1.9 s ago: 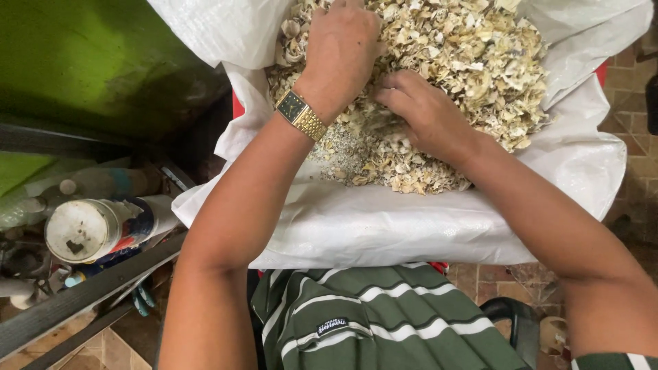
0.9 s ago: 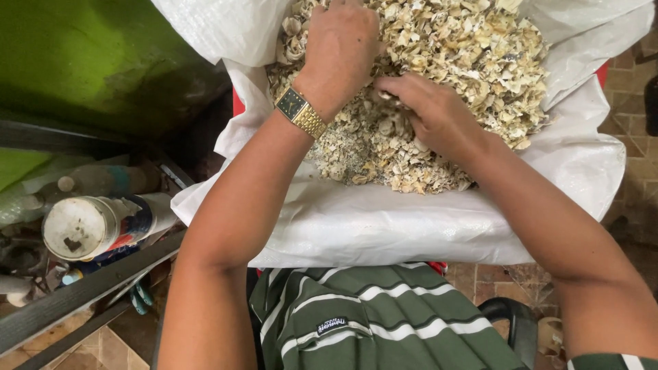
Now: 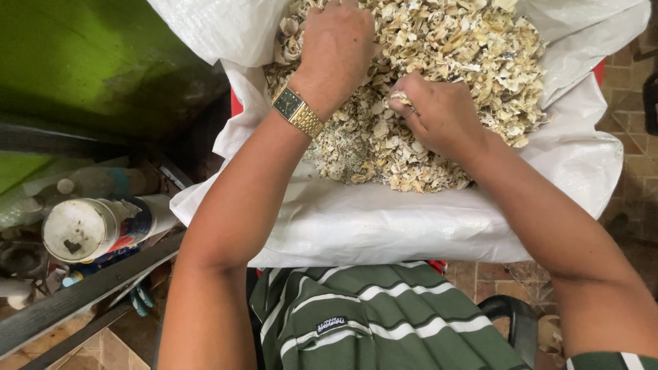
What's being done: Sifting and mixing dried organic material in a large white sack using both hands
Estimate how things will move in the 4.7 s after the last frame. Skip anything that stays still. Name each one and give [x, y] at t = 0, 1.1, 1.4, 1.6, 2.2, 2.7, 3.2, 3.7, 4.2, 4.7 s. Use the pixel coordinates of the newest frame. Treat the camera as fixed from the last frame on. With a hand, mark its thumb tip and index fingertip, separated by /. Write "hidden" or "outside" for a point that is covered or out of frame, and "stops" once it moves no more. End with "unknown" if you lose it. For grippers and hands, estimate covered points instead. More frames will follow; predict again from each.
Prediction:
left hand: [385, 53]/[355, 35] [383, 54]/[354, 39] [367, 46]/[348, 46] [383, 54]/[348, 47] [380, 55]/[355, 41] [375, 51]/[348, 52] [375, 53]/[350, 49] [378, 60]/[353, 43] [374, 56]/[352, 52] [368, 50]/[350, 56]
right hand: [393, 95]/[397, 92] [371, 177]/[334, 163] [403, 131]/[352, 118] [366, 167]/[338, 127] [345, 150]/[343, 132] [374, 110]/[378, 111] [379, 103]/[388, 117] [393, 95]/[388, 100] [405, 111]/[375, 110] [364, 140]/[353, 124]

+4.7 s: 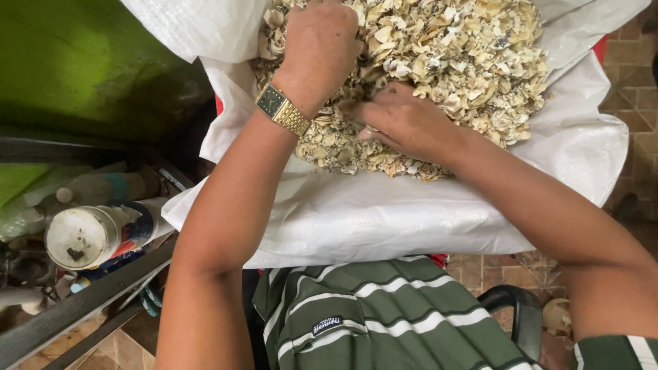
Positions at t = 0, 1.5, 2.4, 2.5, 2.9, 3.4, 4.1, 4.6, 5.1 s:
pile of dried beige flakes: [411, 68] [412, 71] [409, 77] [402, 74] [410, 72] [402, 74] stops
left hand: [357, 39]/[339, 46] [361, 50]/[343, 53] [362, 74]/[350, 77] [363, 129]/[349, 122] [380, 168]/[351, 116] [329, 123]/[325, 74] [321, 67]/[325, 71] [314, 58]/[315, 68] [318, 56]/[316, 69]
right hand: [356, 133]/[345, 117] [443, 167]/[463, 152] [387, 148]/[416, 163] [380, 146]/[413, 166] [382, 112]/[408, 121] [353, 115]/[390, 95] [388, 84]/[407, 83] [393, 72]/[408, 84] [400, 99]/[406, 102]

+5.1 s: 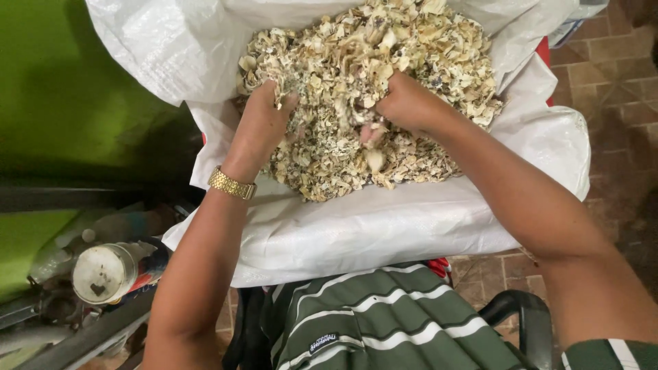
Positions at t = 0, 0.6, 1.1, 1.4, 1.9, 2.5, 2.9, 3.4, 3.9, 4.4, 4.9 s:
left hand: [288, 91]/[291, 102] [311, 96]/[291, 83] [304, 86]/[304, 114] [308, 89]/[292, 107] [304, 96]/[294, 120] [350, 140]/[349, 129] [355, 138]/[352, 94] [309, 111]/[312, 122] [339, 120]/[334, 137] [319, 106]/[322, 112] [342, 120]/[340, 130]
right hand: [368, 119]/[377, 122] [364, 101]/[347, 82] [356, 91]/[348, 108] [369, 113]/[337, 101] [353, 117]/[353, 124] [465, 103]/[443, 95] [359, 126]/[343, 116] [358, 119]/[348, 115] [340, 114]/[333, 106] [350, 118]/[350, 116] [416, 177]/[439, 161]

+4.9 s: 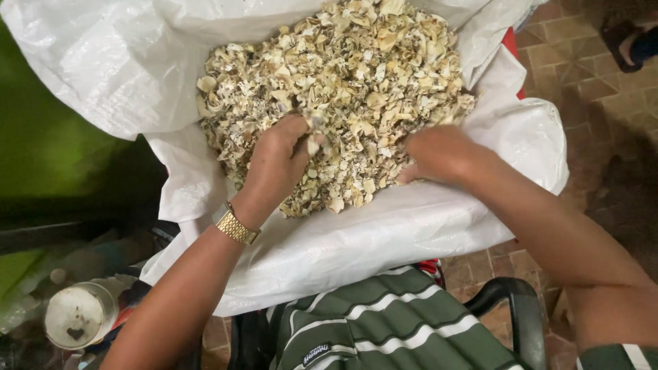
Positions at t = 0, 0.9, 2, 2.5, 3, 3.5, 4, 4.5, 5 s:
pile of dried beige flakes: [335, 105] [332, 107] [329, 109] [329, 111] [329, 112] [327, 107] [324, 110] stops
left hand: [316, 137]/[316, 148] [318, 162]/[318, 106] [280, 119]/[271, 114] [296, 115]/[275, 102] [288, 100]/[287, 112] [264, 106]/[263, 92] [253, 84]/[258, 113] [257, 90]/[268, 116] [291, 98]/[272, 138]
right hand: [399, 183]/[419, 164] [339, 152]/[342, 118] [368, 110]/[352, 91] [358, 95]/[355, 104] [361, 84]/[359, 84] [369, 65]/[381, 82] [375, 71]/[375, 80] [385, 64]/[366, 48] [378, 65]/[396, 31]

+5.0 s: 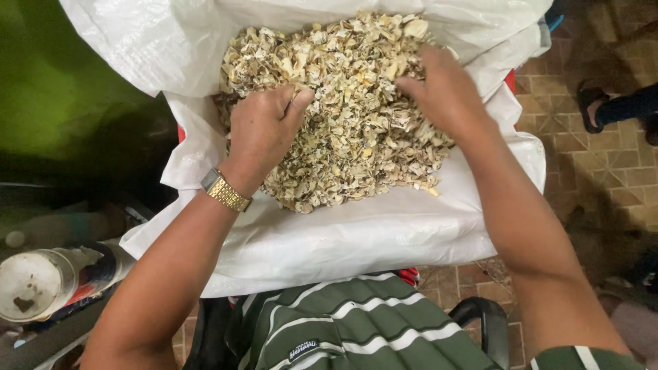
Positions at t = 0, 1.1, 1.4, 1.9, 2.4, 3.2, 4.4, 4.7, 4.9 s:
left hand: [312, 91]/[285, 125] [353, 156]/[359, 109] [356, 174]/[379, 109] [334, 133]/[362, 84] [329, 95]/[329, 97] [324, 62]/[320, 17] [365, 101]/[362, 64] [352, 93]/[355, 60] [351, 59]/[357, 22]
right hand: [396, 77]/[415, 50] [402, 129]/[413, 103] [402, 130]/[398, 104] [371, 148]/[353, 126] [382, 130]/[387, 100] [397, 48]/[403, 31] [399, 63]/[400, 71] [401, 49]/[387, 56] [415, 28]/[422, 32]

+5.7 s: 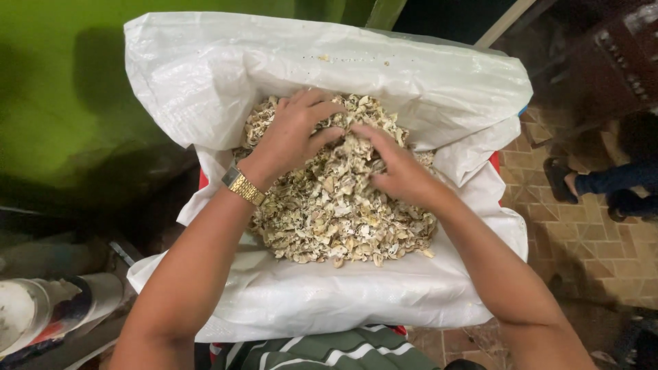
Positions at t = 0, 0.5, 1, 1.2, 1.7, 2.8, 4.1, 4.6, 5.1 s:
left hand: [343, 131]/[346, 112] [336, 123]/[343, 108] [333, 118]/[331, 112] [328, 114]/[329, 109] [328, 107]/[322, 117] [322, 109]/[316, 114] [310, 100]/[313, 116] [306, 101]/[311, 120] [308, 91]/[315, 106]
right hand: [372, 176]/[350, 125] [380, 159]/[366, 125] [352, 160]/[363, 130] [360, 160]/[360, 138] [373, 142]/[366, 133] [372, 133]/[369, 141] [367, 141]/[370, 153] [373, 139]/[363, 137] [386, 123]/[395, 144]

